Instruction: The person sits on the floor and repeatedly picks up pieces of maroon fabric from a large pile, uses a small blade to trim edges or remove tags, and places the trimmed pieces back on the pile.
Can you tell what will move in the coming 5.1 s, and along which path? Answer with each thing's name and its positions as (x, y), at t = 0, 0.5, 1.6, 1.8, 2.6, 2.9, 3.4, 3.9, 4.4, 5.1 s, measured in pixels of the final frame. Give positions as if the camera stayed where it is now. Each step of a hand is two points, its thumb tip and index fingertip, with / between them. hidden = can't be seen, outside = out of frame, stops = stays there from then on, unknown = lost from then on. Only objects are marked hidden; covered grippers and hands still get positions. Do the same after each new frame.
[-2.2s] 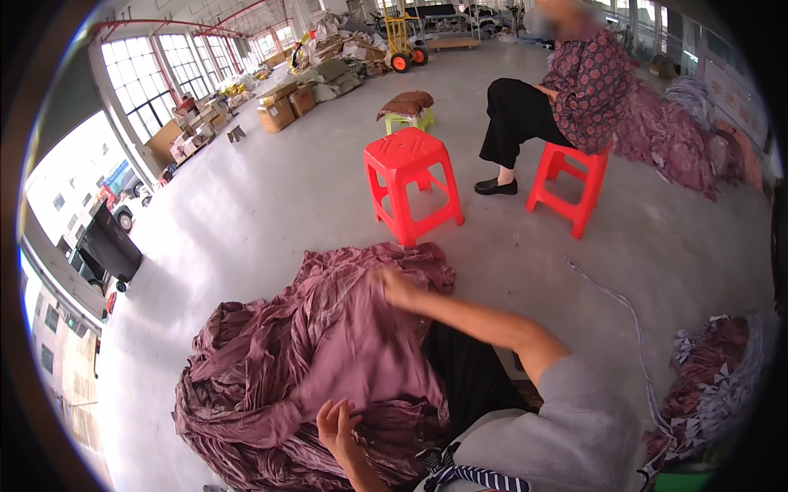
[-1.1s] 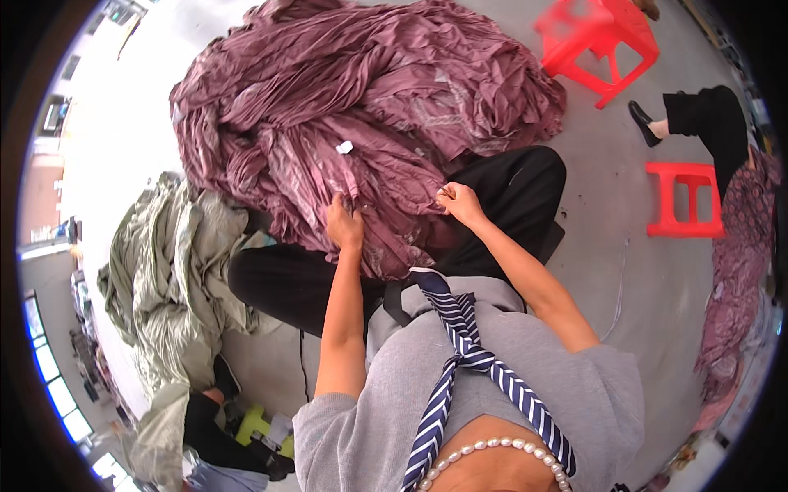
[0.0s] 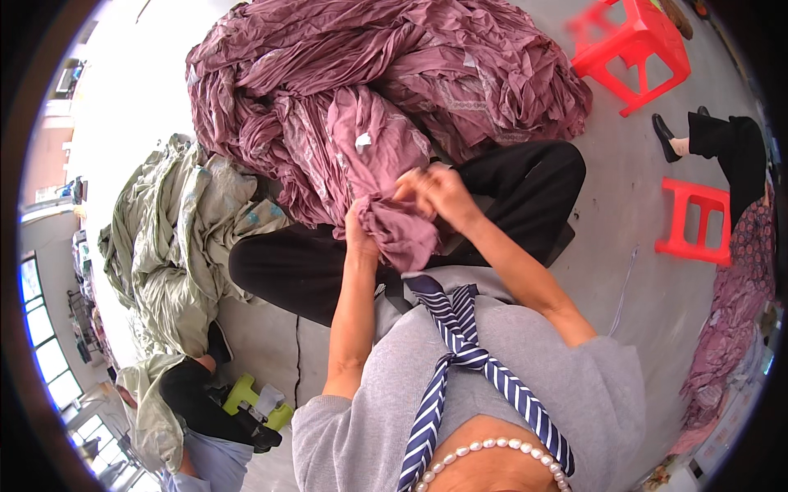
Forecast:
maroon fabric piece with silver sequins: (376, 178) (375, 161) (384, 152) (372, 151) (369, 163) (375, 168) (383, 155) (380, 177) (373, 170) (404, 179)
small black and orange thread snips: hidden hidden hidden hidden hidden hidden hidden hidden (430, 84) (551, 41)
left hand: (361, 198)/(372, 190) (364, 186)/(378, 178) (367, 175)/(341, 146) (343, 170)/(325, 150) (263, 192)/(263, 171) (248, 197)/(250, 188) (247, 189)/(248, 182) (273, 170)/(273, 173) (310, 148)/(314, 142) (355, 121)/(361, 109)
right hand: (411, 183)/(402, 192) (409, 157)/(408, 176) (353, 172)/(352, 133) (371, 180)/(368, 148) (431, 153)/(428, 147) (480, 125)/(480, 119) (506, 113)/(505, 104) (481, 158)/(485, 137) (404, 102)/(405, 111) (510, 38)/(506, 39)

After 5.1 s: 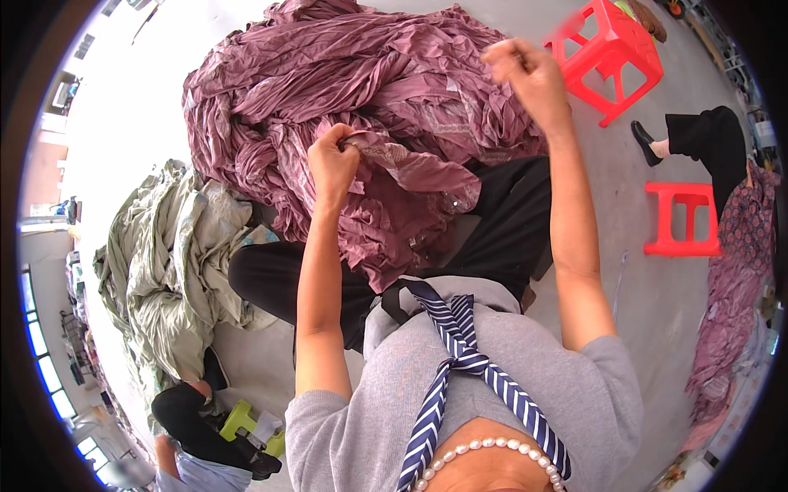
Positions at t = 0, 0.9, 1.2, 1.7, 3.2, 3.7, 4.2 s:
maroon fabric piece with silver sequins: (394, 197) (429, 165) (432, 156) (452, 155) (413, 164) (412, 163) (434, 145)
small black and orange thread snips: (522, 59) (483, 94) (506, 92) (547, 121) (459, 135) (518, 103) (566, 80)
left hand: (348, 144)/(352, 133) (342, 137)/(344, 134) (317, 138)/(318, 136) (336, 172)/(346, 164) (380, 167)/(383, 156) (346, 162)/(347, 162) (373, 111)/(386, 88)
right hand: (485, 59)/(482, 60) (492, 101)/(497, 90) (509, 97)/(516, 90) (540, 116)/(547, 116) (453, 138)/(452, 124) (502, 91)/(504, 90) (542, 74)/(540, 74)

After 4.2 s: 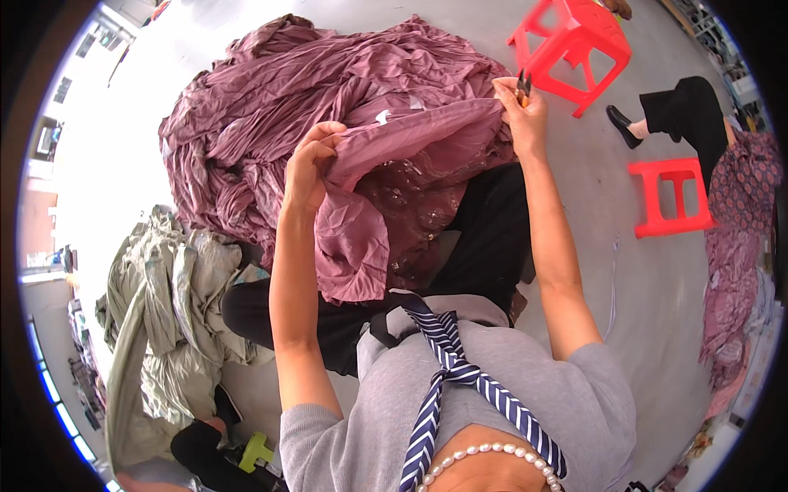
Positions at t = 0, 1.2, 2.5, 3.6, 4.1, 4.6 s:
maroon fabric piece with silver sequins: (394, 178) (366, 207) (361, 198) (376, 202) (377, 194) (386, 159)
small black and orange thread snips: (523, 86) (548, 109) (539, 98) hidden hidden hidden
left hand: (330, 154)/(339, 128) (273, 203)/(283, 187) (251, 231)/(243, 228) (387, 215)/(380, 213) (397, 195)/(391, 185) (331, 195)/(341, 184)
right hand: (498, 84)/(495, 84) (532, 112)/(531, 111) (518, 102)/(520, 101) (429, 115)/(429, 116) (382, 138)/(381, 131) (446, 80)/(445, 79)

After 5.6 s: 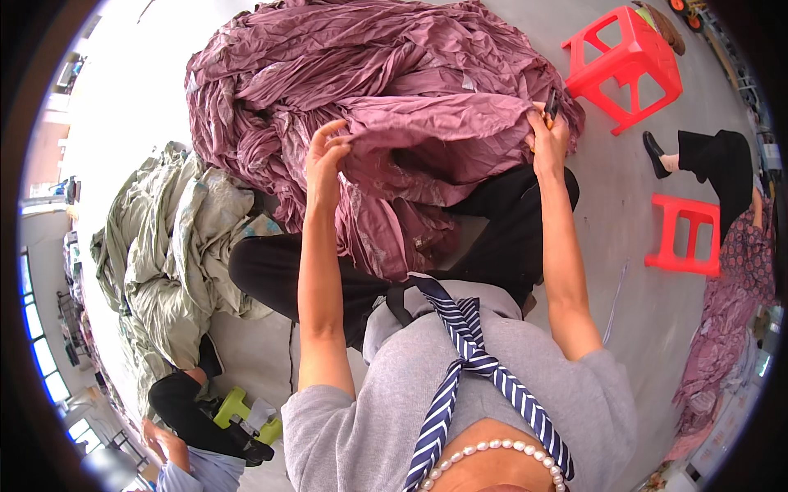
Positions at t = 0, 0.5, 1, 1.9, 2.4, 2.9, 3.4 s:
maroon fabric piece with silver sequins: (425, 154) (425, 154) (415, 169) (413, 162) (398, 161) (394, 157) (403, 161)
small black and orange thread snips: (550, 108) (538, 88) (515, 104) (464, 141) (435, 184) (437, 140) (442, 114)
left hand: (344, 149)/(345, 127) (411, 183)/(400, 179) (343, 138)/(357, 121) (399, 164)/(382, 168) (365, 128)/(361, 114) (367, 130)/(360, 115) (384, 129)/(377, 120)
right hand: (529, 109)/(527, 107) (513, 89)/(510, 86) (504, 166)/(507, 160) (461, 128)/(465, 124) (444, 162)/(442, 156) (413, 154)/(427, 132) (422, 122)/(428, 132)

